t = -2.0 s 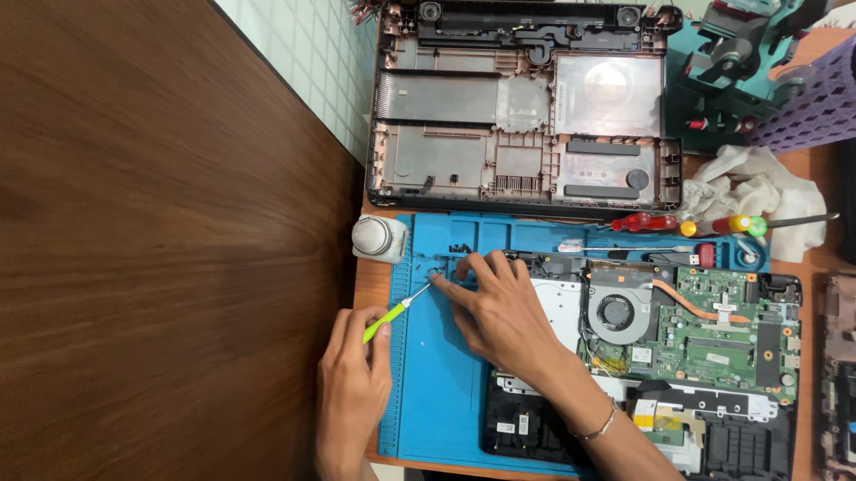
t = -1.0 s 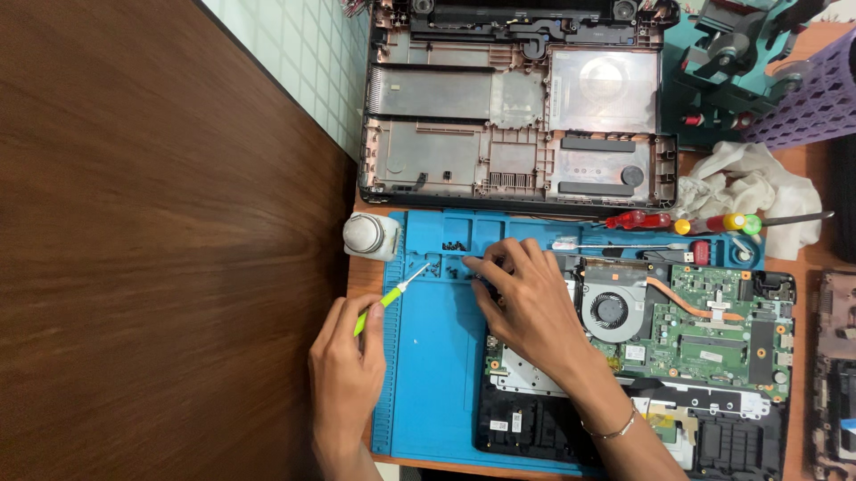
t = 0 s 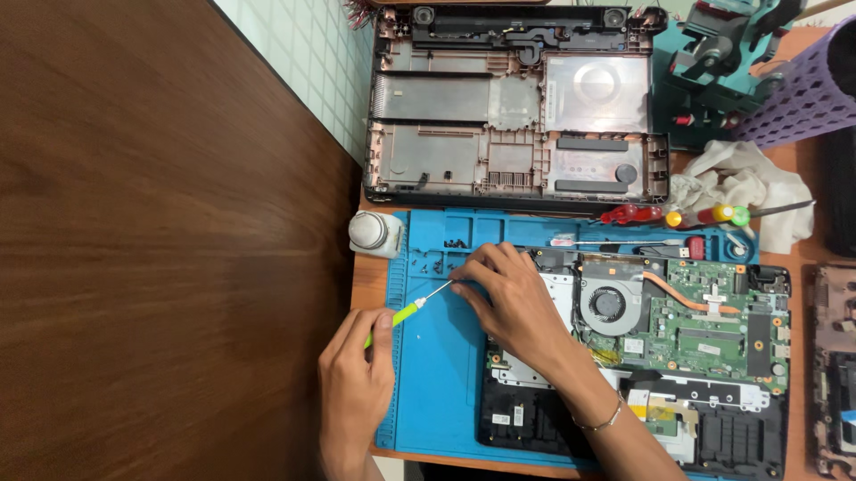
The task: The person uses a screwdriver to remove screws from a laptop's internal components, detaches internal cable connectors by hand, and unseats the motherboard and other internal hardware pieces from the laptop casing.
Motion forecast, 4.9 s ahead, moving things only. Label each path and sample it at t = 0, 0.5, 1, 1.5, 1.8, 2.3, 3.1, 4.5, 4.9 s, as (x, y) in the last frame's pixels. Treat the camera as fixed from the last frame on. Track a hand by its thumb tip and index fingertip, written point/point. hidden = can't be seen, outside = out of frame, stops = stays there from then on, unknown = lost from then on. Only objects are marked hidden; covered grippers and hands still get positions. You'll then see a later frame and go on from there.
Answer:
lime-green precision screwdriver: (404, 314) (413, 322) (440, 326) (539, 336) (608, 342) (731, 356) (793, 359) hidden hidden
tiny black screw: (452, 281) (461, 289) (493, 297) (591, 316) (660, 329) (766, 349) (804, 350) hidden hidden
left hand: (385, 315)/(391, 315) (393, 324)/(398, 326) (422, 327)/(423, 329) (521, 335)/(514, 334) (592, 343)/(579, 337) (718, 356)/(698, 353) (795, 370)/(773, 356) (798, 345)/(823, 337) (814, 349)/(847, 334)
right hand: (456, 291)/(456, 280) (465, 298)/(463, 288) (493, 306)/(487, 290) (590, 325)/(588, 310) (658, 337)/(655, 322) (744, 352)/(748, 336) (769, 350)/(769, 332) (801, 338)/(803, 316) (802, 339)/(806, 315)

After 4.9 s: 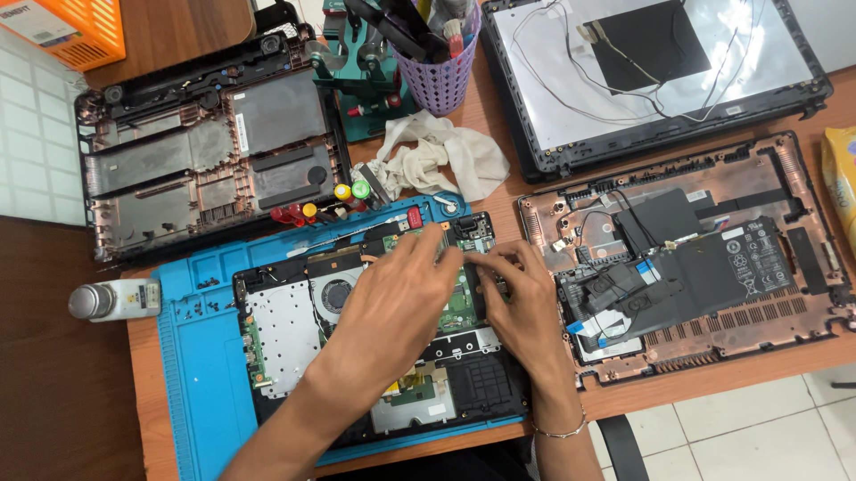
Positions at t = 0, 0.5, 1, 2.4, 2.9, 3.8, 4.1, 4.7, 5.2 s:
left hand: (424, 287)/(440, 265) (420, 297)/(438, 271) (415, 287)/(428, 266) (417, 291)/(429, 263) (436, 282)/(445, 261) (442, 288)/(466, 256) (435, 284)/(444, 264) (427, 283)/(432, 252) (434, 284)/(439, 267)

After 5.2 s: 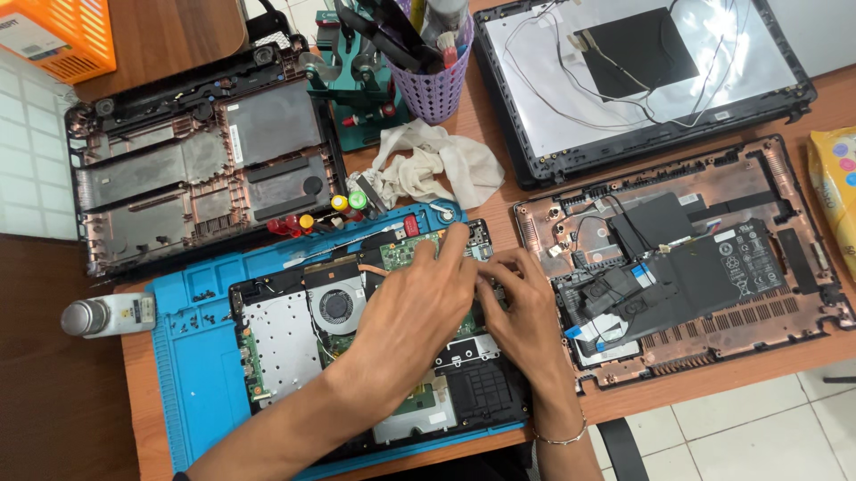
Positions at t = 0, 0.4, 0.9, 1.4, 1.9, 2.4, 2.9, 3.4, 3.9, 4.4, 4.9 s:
lime-green precision screwdriver: hidden hidden hidden hidden hidden hidden (295, 327) (130, 392) (121, 374) (142, 357) (147, 362)
left hand: (432, 292)/(437, 274) (433, 293)/(436, 268) (429, 292)/(429, 274) (430, 298)/(441, 276) (428, 291)/(433, 278) (404, 294)/(412, 281) (284, 336)/(279, 333) (124, 397)/(124, 397) (114, 379)/(124, 371) (136, 359)/(142, 359) (130, 367)/(141, 365)
right hand: (479, 279)/(478, 263) (481, 279)/(477, 261) (481, 280)/(476, 262) (481, 280)/(477, 260) (481, 277)/(472, 261) (475, 283)/(467, 264) (412, 300)/(410, 275) (282, 334)/(276, 311) (248, 342)/(241, 317) (240, 339)/(230, 319) (237, 345)/(228, 323)

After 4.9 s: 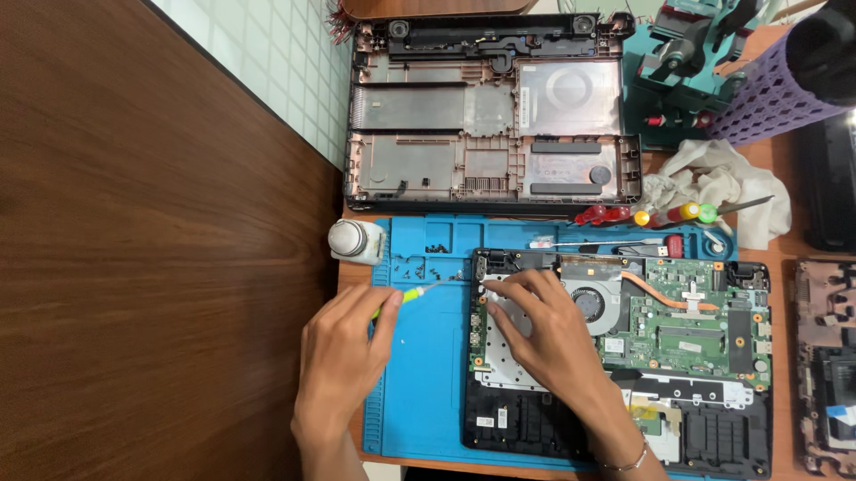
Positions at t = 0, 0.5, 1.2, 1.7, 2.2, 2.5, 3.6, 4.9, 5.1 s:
lime-green precision screwdriver: (407, 297) (433, 332) (464, 338) (550, 338) (669, 329) (733, 298) hidden hidden hidden
tiny black screw: (440, 282) (487, 316) (513, 328) (582, 333) (680, 330) hidden hidden hidden hidden
left hand: (395, 297)/(394, 297) (417, 329)/(410, 332) (451, 336)/(442, 337) (547, 341)/(533, 337) (677, 335)/(655, 323) (731, 310)/(713, 301) (755, 293)/(734, 288) (747, 300)/(765, 288) (744, 294)/(731, 279)
right hand: (491, 309)/(488, 283) (488, 326)/(489, 312) (514, 334)/(517, 322) (575, 338)/(579, 324) (659, 337)/(667, 315) (717, 326)/(728, 305) (728, 318)/(734, 310) stops

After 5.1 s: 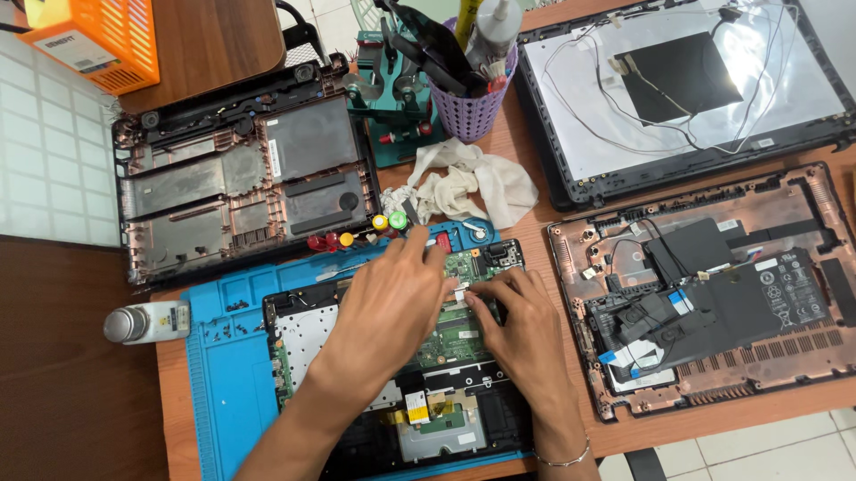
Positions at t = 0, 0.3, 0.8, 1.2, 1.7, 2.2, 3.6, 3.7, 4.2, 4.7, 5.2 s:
left hand: (440, 281)/(429, 271) (431, 289)/(439, 275) (424, 290)/(434, 273) (426, 280)/(431, 267) (420, 294)/(440, 270) (391, 288)/(402, 276) (173, 385)/(184, 364) (176, 385)/(186, 363) (162, 390)/(173, 371) (167, 381)/(179, 362) (156, 382)/(169, 366)
right hand: (470, 300)/(474, 289) (472, 297)/(476, 289) (471, 299)/(477, 288) (470, 300)/(474, 289) (470, 297)/(473, 289) (462, 304)/(464, 286) (226, 375)/(227, 333) (226, 374)/(231, 335) (239, 358)/(240, 332) (244, 357)/(239, 331) (238, 348)/(229, 329)

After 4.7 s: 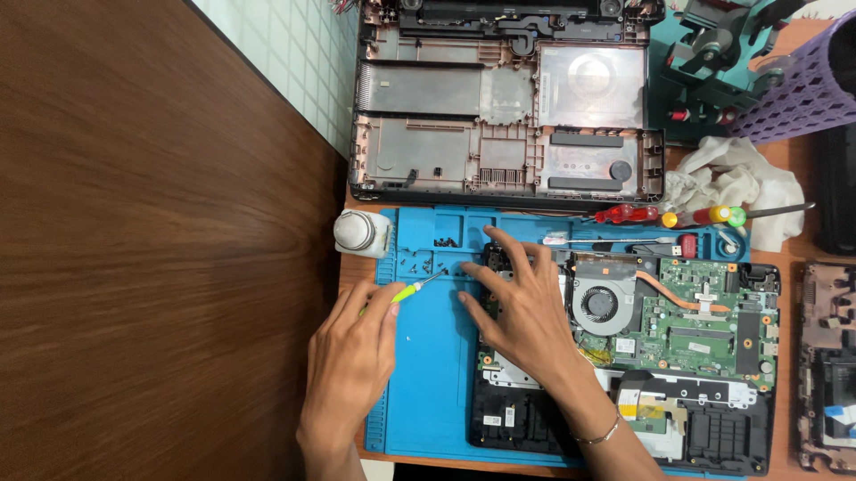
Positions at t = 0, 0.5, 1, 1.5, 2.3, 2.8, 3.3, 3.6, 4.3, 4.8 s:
lime-green precision screwdriver: (404, 294) (407, 295) (408, 296) (410, 291) (445, 314) (532, 343) (661, 355) (741, 343) hidden hidden
tiny black screw: (444, 271) (452, 273) (452, 275) (453, 272) (491, 290) (572, 318) hidden hidden hidden hidden
left hand: (393, 304)/(399, 285) (394, 305)/(399, 289) (395, 306)/(402, 290) (397, 301)/(405, 286) (431, 329)/(435, 308) (527, 353)/(522, 332) (657, 367)/(650, 348) (742, 355)/(719, 337) (809, 327)/(796, 321) (828, 319)/(801, 315)
right hand: (463, 302)/(465, 271) (461, 290)/(459, 266) (459, 285)/(456, 272) (456, 284)/(459, 269) (495, 301)/(503, 289) (577, 330)/(589, 320) (668, 344)/(685, 326) (766, 335)/(781, 319) (772, 343)/(778, 329) (769, 339)/(777, 325)

